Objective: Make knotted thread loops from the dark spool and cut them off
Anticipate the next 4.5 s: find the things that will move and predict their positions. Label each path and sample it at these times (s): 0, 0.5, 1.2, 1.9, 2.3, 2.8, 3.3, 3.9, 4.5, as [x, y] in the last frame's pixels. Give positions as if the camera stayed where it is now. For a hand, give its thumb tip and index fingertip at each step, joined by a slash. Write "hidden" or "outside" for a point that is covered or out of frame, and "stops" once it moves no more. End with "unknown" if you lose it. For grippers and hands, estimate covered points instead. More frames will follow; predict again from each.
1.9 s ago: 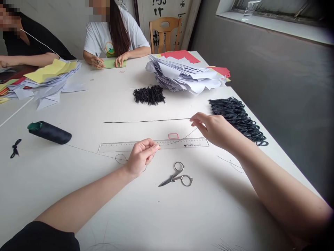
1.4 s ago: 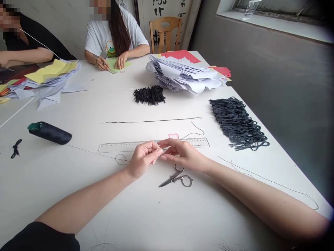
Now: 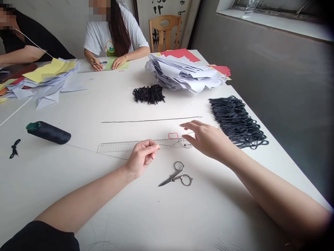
small metal scissors: [175, 177] [175, 177] [175, 177] [175, 177] [175, 177] [175, 177] [175, 181] [180, 169] [179, 170]
short twisted black cord: [179, 141] [193, 132] [182, 134] [197, 133] [196, 133] [179, 141] [185, 140] stops
left hand: [160, 145]/[155, 150] [162, 148]/[157, 154] [162, 151]/[160, 158] [165, 147]/[171, 151] [167, 149]/[169, 155] [166, 150]/[166, 157] [165, 150]/[165, 156] [166, 152]/[165, 158] [168, 155]/[166, 161]
right hand: [183, 136]/[179, 132] [164, 150]/[162, 150] [186, 125]/[185, 130] [173, 145]/[170, 148] [171, 148]/[168, 151] [176, 151]/[171, 142] [191, 179]/[184, 181] [184, 184]/[198, 179] [182, 185]/[194, 180]

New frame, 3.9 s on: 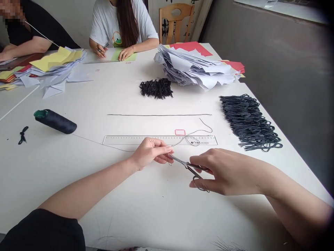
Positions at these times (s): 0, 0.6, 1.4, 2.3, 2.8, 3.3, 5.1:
dark thread spool: [56, 121] [56, 121] [56, 121] [56, 121] [56, 121] [52, 124] [43, 127]
small metal scissors: [188, 166] [186, 167] [185, 166] [186, 187] [190, 184] [193, 190] [193, 190]
short twisted black cord: [193, 137] [192, 138] [192, 137] [165, 129] stops
long thin black thread: [116, 148] [115, 148] [115, 148] [149, 157] [149, 157] [149, 157] hidden
left hand: [174, 147]/[172, 154] [175, 150]/[173, 157] [174, 150]/[173, 156] [108, 118]/[109, 121] [69, 114]/[39, 106] [46, 112]/[48, 112] [26, 121]/[39, 119]
right hand: [192, 182]/[207, 177] [189, 182]/[201, 178] [190, 179]/[200, 179] [198, 189]/[194, 185] [199, 180]/[195, 183] [179, 180]/[177, 179] unknown

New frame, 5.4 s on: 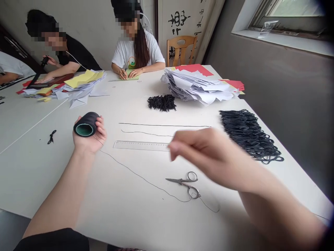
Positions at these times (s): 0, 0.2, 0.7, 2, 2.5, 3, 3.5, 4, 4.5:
dark thread spool: [87, 124] [113, 133] [126, 142] [77, 126] [81, 125] stops
long thin black thread: hidden [167, 196] [164, 200] hidden [141, 204] [160, 194] [164, 187] [137, 154] [115, 147]
left hand: [80, 117]/[98, 116] [100, 122]/[114, 124] [122, 133]/[132, 133] [76, 122]/[72, 125] [84, 120]/[58, 115] [105, 130]/[107, 124] [131, 140]/[137, 132] unknown

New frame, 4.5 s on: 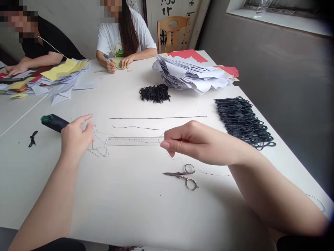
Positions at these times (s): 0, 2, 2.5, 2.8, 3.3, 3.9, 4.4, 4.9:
long thin black thread: [100, 148] [101, 145] [94, 143] [108, 148] [100, 144] [99, 145] [99, 143] [96, 144]
left hand: [98, 123]/[100, 118] [152, 155]/[149, 159] [135, 140]/[134, 142] [110, 131]/[108, 134] [81, 128]/[81, 128] [177, 149]/[177, 147] [172, 144]/[171, 146] [164, 128]/[161, 131]

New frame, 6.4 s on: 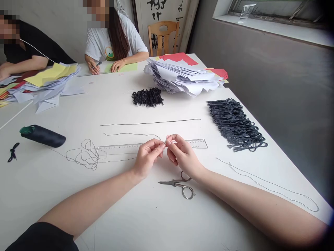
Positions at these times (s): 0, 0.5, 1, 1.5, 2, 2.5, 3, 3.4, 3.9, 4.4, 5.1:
left hand: [165, 145]/[165, 149] [165, 144]/[165, 149] [165, 143]/[165, 149] [165, 145]/[165, 150] [165, 145]/[165, 150] [163, 144]/[166, 149] [162, 145]/[162, 150] [160, 145]/[159, 151] stops
right hand: [167, 139]/[168, 146] [167, 139]/[168, 145] [166, 139]/[166, 144] [168, 137]/[165, 144] [170, 136]/[166, 142] [169, 138]/[168, 144] [165, 143]/[164, 149] [165, 142]/[165, 148] [164, 144]/[165, 150] stops

